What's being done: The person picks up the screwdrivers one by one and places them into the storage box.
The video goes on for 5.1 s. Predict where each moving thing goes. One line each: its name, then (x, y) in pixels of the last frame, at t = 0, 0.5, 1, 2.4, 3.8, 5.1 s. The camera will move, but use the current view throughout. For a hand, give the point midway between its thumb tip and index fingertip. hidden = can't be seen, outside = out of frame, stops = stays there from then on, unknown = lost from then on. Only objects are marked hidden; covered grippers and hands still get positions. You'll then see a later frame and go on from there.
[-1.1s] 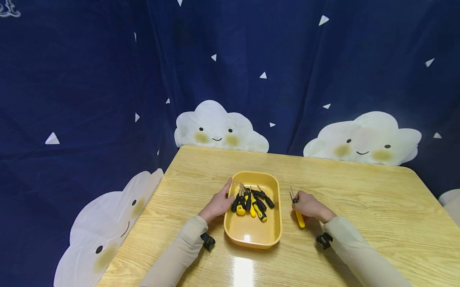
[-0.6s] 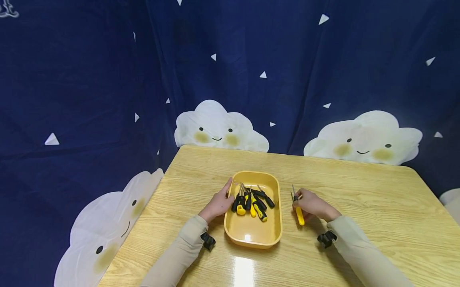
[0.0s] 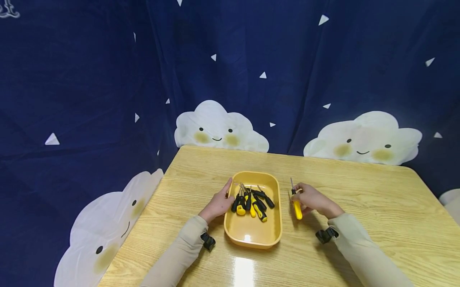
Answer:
yellow-handled screwdriver: (296, 203) (290, 195) (282, 190) (256, 189) (249, 200) (245, 198)
right hand: (294, 195) (288, 186) (280, 181) (256, 182) (248, 192) (252, 189)

